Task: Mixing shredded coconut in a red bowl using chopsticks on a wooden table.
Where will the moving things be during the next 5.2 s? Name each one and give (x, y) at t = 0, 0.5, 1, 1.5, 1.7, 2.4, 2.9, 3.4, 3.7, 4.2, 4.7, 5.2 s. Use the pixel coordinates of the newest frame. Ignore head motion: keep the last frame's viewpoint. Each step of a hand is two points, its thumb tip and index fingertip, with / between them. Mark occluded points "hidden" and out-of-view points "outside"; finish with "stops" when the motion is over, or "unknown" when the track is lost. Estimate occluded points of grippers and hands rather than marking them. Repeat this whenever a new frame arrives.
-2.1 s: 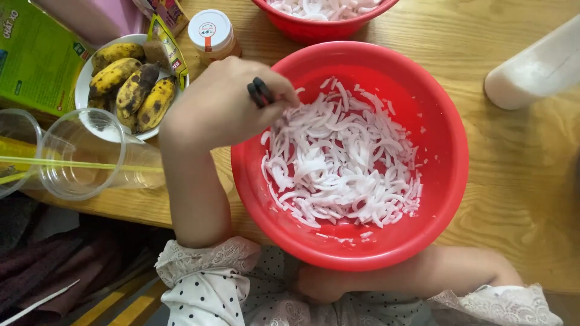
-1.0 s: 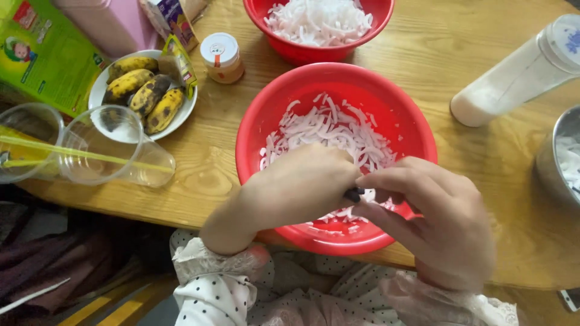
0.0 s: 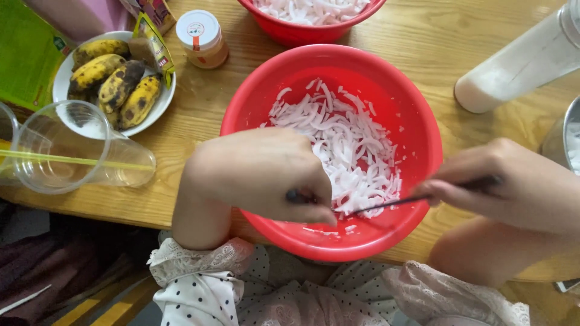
black chopstick: (306, 199) (295, 110) (261, 123) (272, 115) (269, 112) (288, 88) (286, 87) (281, 85) (286, 87) (267, 103) (284, 77) (311, 127)
black chopstick: (421, 197) (386, 125) (426, 159) (405, 139) (415, 117) (343, 191) (436, 198) (440, 132) (399, 111) (449, 134) (398, 96) (399, 138)
shredded coconut: (343, 154) (326, 159) (321, 159) (317, 160) (314, 160) (301, 158) (323, 155) (326, 138) (327, 139) (326, 143) (330, 143) (328, 148)
left hand: (332, 216)/(306, 213) (317, 116)/(300, 119) (278, 96)/(245, 126) (303, 93)/(256, 119) (301, 87)/(261, 115) (305, 86)/(271, 106) (299, 82)/(272, 97) (298, 83)/(268, 92) (299, 83)/(271, 105) (292, 78)/(263, 107) (305, 52)/(273, 87) (332, 119)/(312, 135)
right hand: (434, 196)/(417, 201) (391, 127)/(380, 123) (424, 149)/(413, 154) (412, 131)/(400, 136) (423, 96)/(408, 113) (359, 204)/(337, 196) (439, 191)/(424, 195) (446, 113)/(438, 121) (400, 108)/(400, 113) (449, 135)/(441, 129) (402, 93)/(401, 95) (407, 136)/(395, 139)

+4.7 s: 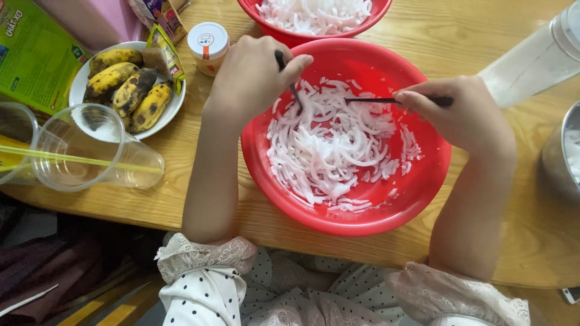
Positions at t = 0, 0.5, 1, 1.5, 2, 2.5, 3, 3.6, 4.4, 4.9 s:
black chopstick: (290, 82) (315, 128) (283, 125) (280, 95) (279, 97) (278, 96) (280, 92) (275, 89) stops
black chopstick: (398, 101) (400, 140) (447, 147) (368, 122) (368, 173) (433, 131) (360, 175) (400, 124) (395, 120) (348, 168)
left hand: (310, 59)/(279, 91) (335, 120)/(316, 136) (304, 107)/(280, 132) (298, 74)/(268, 105) (298, 84)/(265, 113) (296, 84)/(264, 111) (300, 82)/(269, 107) (294, 74)/(267, 96) (300, 76)/(270, 94) (301, 77)/(271, 97)
right hand: (402, 98)/(401, 100) (407, 137)/(395, 141) (448, 135)/(440, 145) (372, 130)/(364, 123) (376, 177)/(363, 176) (439, 122)/(433, 128) (365, 185)/(350, 178) (398, 124)/(407, 137) (396, 122)/(406, 137) (348, 179)/(337, 173)

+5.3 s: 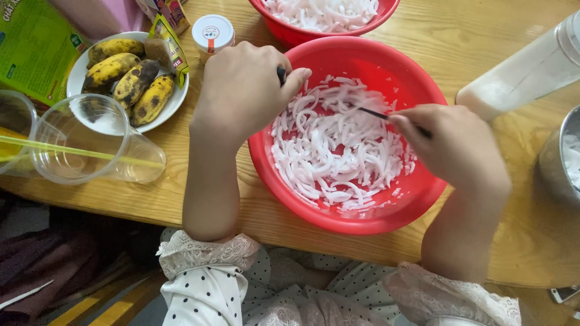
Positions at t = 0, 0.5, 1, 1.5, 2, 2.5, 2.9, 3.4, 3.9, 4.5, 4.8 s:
black chopstick: (282, 79) (283, 79) (286, 80) (289, 81) (293, 86) (294, 84) (296, 85) (295, 85) (296, 84) (298, 88) (300, 89)
black chopstick: (393, 120) (352, 161) (432, 132) (404, 175) (379, 139) (395, 117) (422, 126) (406, 134) (403, 162) (392, 154) (408, 151)
left hand: (309, 72)/(277, 91) (309, 75)/(281, 90) (312, 76)/(283, 94) (314, 78)/(286, 97) (318, 83)/(295, 92) (319, 82)/(297, 90) (318, 83)/(295, 95) (318, 83)/(295, 94) (320, 83)/(293, 97) (321, 86)/(292, 100) (322, 86)/(289, 105)
right hand: (390, 122)/(398, 133) (356, 169)/(342, 162) (433, 127)/(429, 137) (411, 178)/(397, 178) (384, 145)/(366, 135) (402, 127)/(392, 122) (428, 128)/(418, 128) (410, 139)/(402, 137) (410, 169)/(400, 164) (400, 156)/(391, 157) (416, 154)/(408, 152)

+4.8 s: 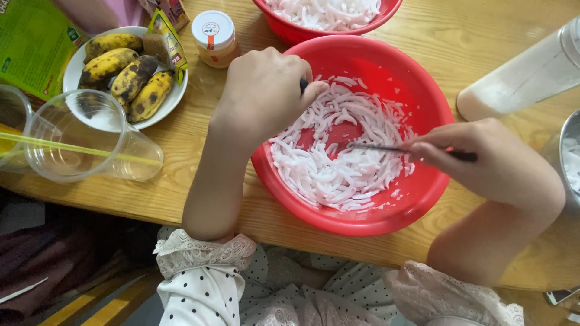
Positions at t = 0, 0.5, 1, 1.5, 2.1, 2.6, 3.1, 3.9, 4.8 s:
black chopstick: (411, 150) (414, 149) (401, 153) (402, 147) (407, 153) (405, 155) (400, 161) (403, 153) (406, 154)
right hand: (418, 154)/(410, 151) (418, 156)/(406, 155) (411, 155)/(408, 162) (411, 156)/(403, 156) (410, 160)/(403, 161) (409, 161)/(406, 163) (412, 165)/(402, 166) (410, 161)/(409, 166) (409, 159)/(409, 164)

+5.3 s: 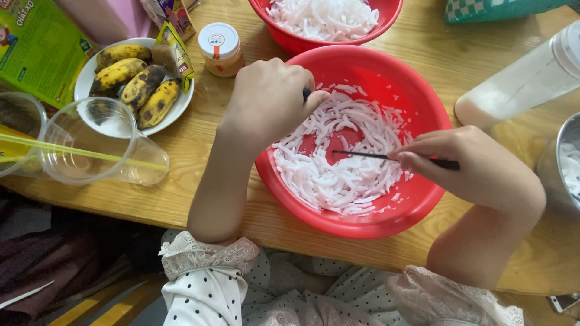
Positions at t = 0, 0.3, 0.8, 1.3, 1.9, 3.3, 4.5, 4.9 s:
black chopstick: (306, 94) (307, 93) (307, 91) (309, 92) (310, 92) (339, 130) (329, 112) (326, 111)
black chopstick: (395, 158) (395, 153) (405, 157) (398, 153) (398, 150) (408, 137) (407, 143) (401, 145)
left hand: (327, 92)/(295, 108) (327, 92)/(294, 110) (327, 92)/(295, 108) (327, 91)/(296, 106) (328, 90)/(297, 107) (362, 128)/(340, 132) (342, 112)/(316, 130) (341, 109)/(315, 127)
right hand: (403, 163)/(396, 163) (403, 158)/(402, 164) (411, 161)/(403, 162) (403, 157)/(417, 172) (404, 155)/(400, 160) (414, 136)/(416, 146) (412, 149)/(407, 154) (405, 153)/(410, 163)

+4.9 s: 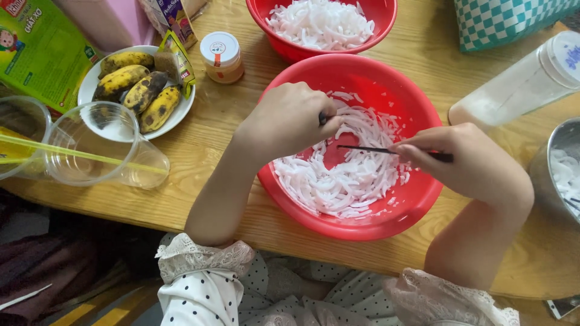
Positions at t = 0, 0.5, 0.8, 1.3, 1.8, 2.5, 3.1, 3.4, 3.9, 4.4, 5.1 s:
black chopstick: (323, 119) (322, 119) (323, 120) (323, 119) (323, 120) (315, 118) (331, 127) (330, 177) (291, 123) (330, 112) (324, 189)
black chopstick: (395, 151) (384, 161) (392, 154) (403, 162) (403, 145) (412, 159) (383, 138) (390, 170) (441, 166) (415, 125) (390, 185)
left hand: (338, 116)/(312, 134) (337, 116)/(311, 135) (339, 117)/(313, 134) (338, 117)/(311, 135) (338, 118)/(312, 135) (333, 117)/(309, 137) (356, 128)/(328, 145) (354, 183)/(312, 175) (314, 107)/(281, 134) (353, 117)/(327, 129) (346, 184)/(301, 180)
right hand: (399, 158)/(404, 168) (394, 164)/(383, 165) (399, 160)/(394, 163) (405, 166)/(395, 166) (406, 150)/(407, 158) (419, 158)/(410, 162) (379, 144)/(371, 135) (395, 173)/(380, 171) (448, 144)/(438, 165) (414, 115)/(412, 126) (399, 177)/(383, 184)

